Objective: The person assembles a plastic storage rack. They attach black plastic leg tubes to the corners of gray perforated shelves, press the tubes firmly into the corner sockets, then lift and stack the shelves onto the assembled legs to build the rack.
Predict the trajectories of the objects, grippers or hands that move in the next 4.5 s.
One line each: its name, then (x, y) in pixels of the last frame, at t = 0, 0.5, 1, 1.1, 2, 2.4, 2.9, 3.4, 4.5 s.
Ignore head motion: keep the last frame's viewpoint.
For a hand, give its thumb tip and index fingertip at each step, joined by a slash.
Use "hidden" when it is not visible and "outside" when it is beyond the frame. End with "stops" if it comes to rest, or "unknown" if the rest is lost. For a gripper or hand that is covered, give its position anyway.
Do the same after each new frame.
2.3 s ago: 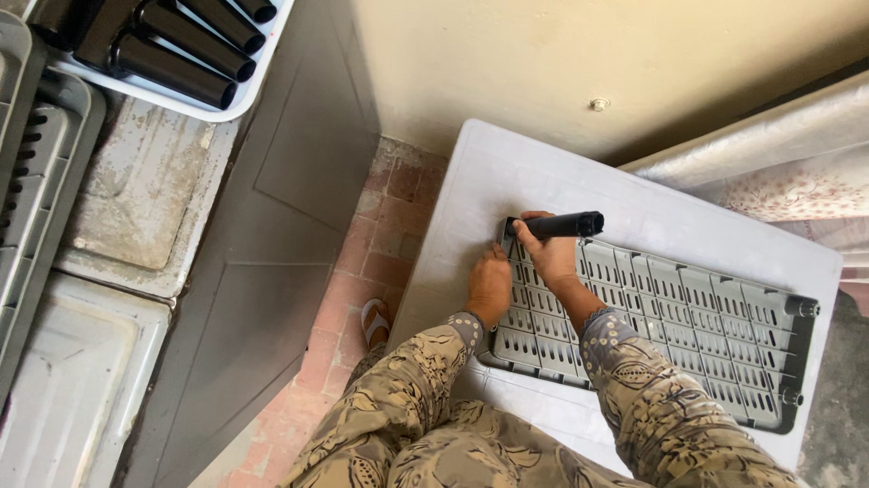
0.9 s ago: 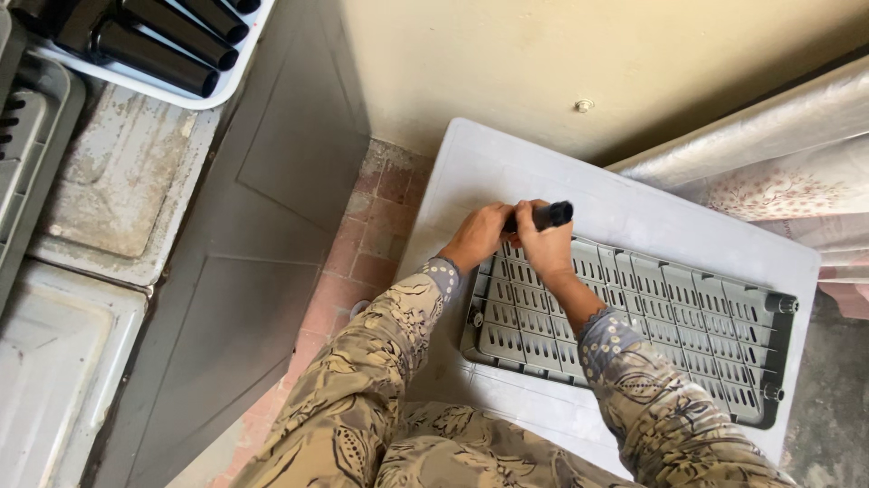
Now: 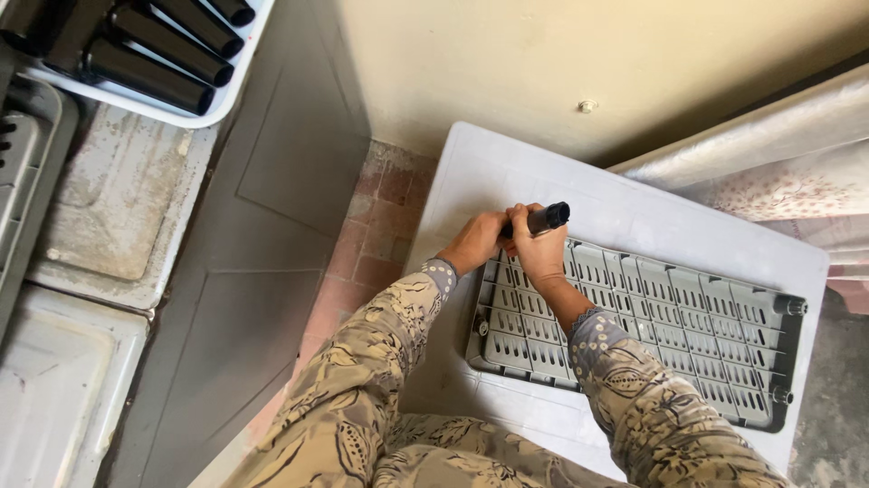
left hand: (503, 235)/(507, 229) (492, 236)/(498, 217) (518, 242)/(525, 222) (516, 241)/(523, 221) (506, 258)/(508, 227) (478, 229)/(496, 213) (309, 83)/(303, 35) (262, 30)/outside (301, 43)/(299, 15)
right hand: (516, 207)/(509, 216) (516, 222)/(541, 199) (524, 208)/(523, 222) (522, 210)/(520, 223) (517, 229)/(533, 222) (487, 227)/(479, 233) (329, 34)/(339, 47) outside (328, 103)/(338, 63)

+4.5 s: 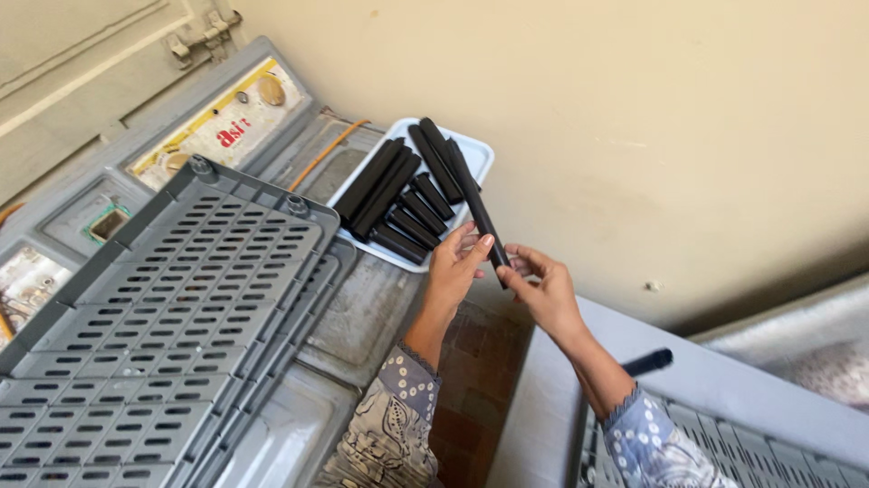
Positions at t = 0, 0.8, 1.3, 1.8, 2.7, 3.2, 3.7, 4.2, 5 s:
black plastic leg tube: (477, 213) (644, 416) (664, 462) (651, 456) (636, 464) (632, 461) (637, 453) (642, 459) (637, 450)
left hand: (488, 240)/(479, 224) (646, 484)/(645, 432) (593, 475)/(597, 451) outside (574, 478)/(576, 470) outside/(580, 478) (609, 481)/(606, 443) (614, 477)/(621, 460) (604, 466)/(614, 447)
right hand: (502, 273)/(505, 250) outside/(634, 465) (637, 479)/(639, 458) (630, 454)/(627, 450) (612, 456)/(611, 454) (606, 450)/(606, 453) (621, 461)/(632, 447) (631, 451)/(626, 454) (629, 444)/(625, 448)

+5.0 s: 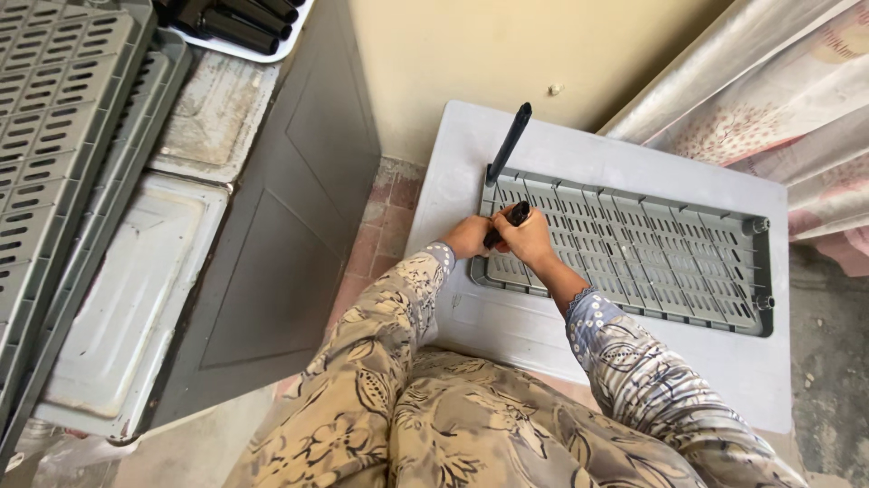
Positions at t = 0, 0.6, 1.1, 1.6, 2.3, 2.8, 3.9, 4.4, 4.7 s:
black plastic leg tube: hidden outside outside outside outside outside (742, 234) (789, 362) (822, 346)
left hand: (487, 251)/(496, 233) (502, 204)/(505, 189) (440, 113)/(432, 94) (350, 5)/outside outside outside (666, 274)/(670, 241) (707, 354)/(722, 332) (742, 343)/(759, 320)
right hand: (495, 216)/(494, 223) (505, 175)/(524, 163) (418, 101)/(423, 95) outside outside outside (682, 259)/(686, 228) (727, 347)/(731, 334) (770, 336)/(774, 322)

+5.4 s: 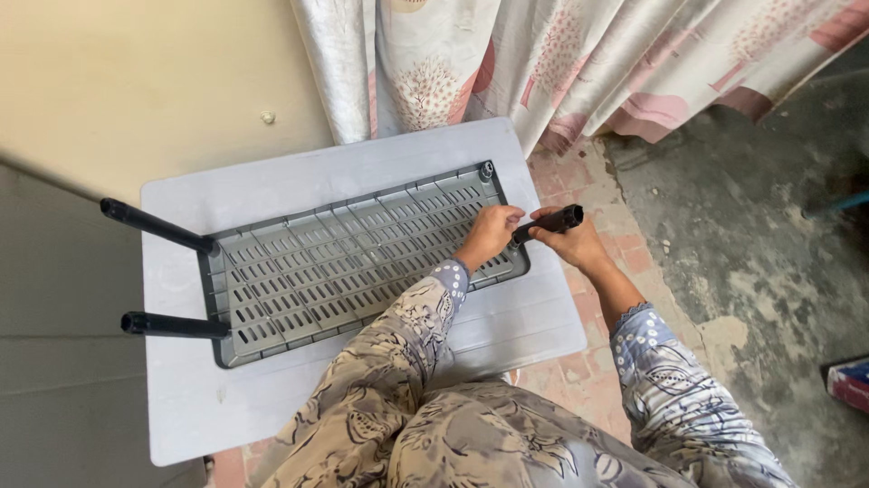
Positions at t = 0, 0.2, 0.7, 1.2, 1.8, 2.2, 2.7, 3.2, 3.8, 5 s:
black plastic leg tube: (549, 224) (552, 224) (542, 227) (544, 221) (544, 226) (541, 225) (531, 233) (518, 245) stops
left hand: (512, 222)/(520, 214) (497, 231)/(507, 220) (491, 242)/(498, 225) (527, 244)/(519, 231) (516, 251)/(514, 237) (519, 249)/(512, 238) (487, 263)/(486, 238) (445, 281)/(448, 272) (307, 279)/(300, 260) outside
right hand: (531, 233)/(535, 218) (533, 235)/(534, 222) (521, 239)/(519, 227) (516, 232)/(518, 226) (514, 238)/(516, 231) (512, 238)/(515, 233) (512, 252)/(523, 239) (441, 298)/(438, 291) (314, 285)/(307, 277) outside

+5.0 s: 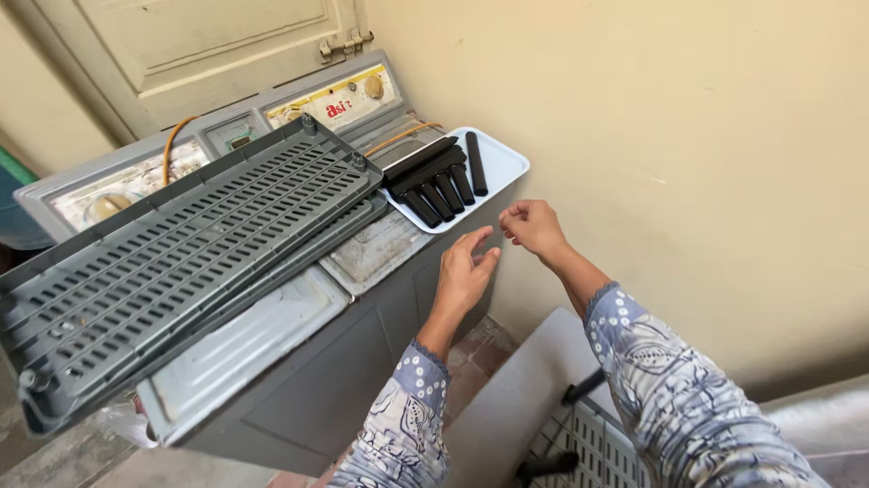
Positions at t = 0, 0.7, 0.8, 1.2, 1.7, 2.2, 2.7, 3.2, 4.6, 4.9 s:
black plastic leg tube: (477, 163) (475, 153) (475, 153) (489, 151) (595, 249) outside outside outside outside outside
left hand: (496, 250)/(490, 226) (470, 229)/(469, 213) (469, 231)/(468, 216) (482, 232)/(482, 220) (595, 281)/(583, 263) outside outside outside outside outside
right hand: (505, 219)/(502, 222) (480, 186)/(495, 174) (480, 184)/(496, 169) (505, 167)/(505, 171) (617, 318)/(619, 290) outside outside outside outside outside

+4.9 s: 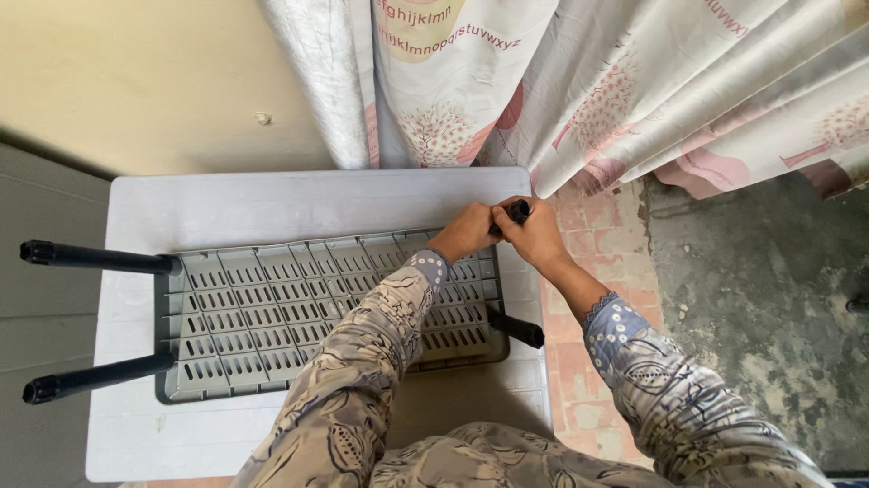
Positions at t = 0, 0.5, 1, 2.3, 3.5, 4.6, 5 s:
black plastic leg tube: (512, 216) (508, 215) (506, 216) (455, 326) hidden hidden hidden
left hand: (506, 237)/(504, 220) (502, 238)/(499, 222) (485, 236)/(486, 212) (300, 389)/(299, 359) outside outside outside
right hand: (496, 209)/(496, 214) (496, 209)/(496, 214) (489, 214)/(505, 203) (294, 393)/(287, 381) outside outside outside

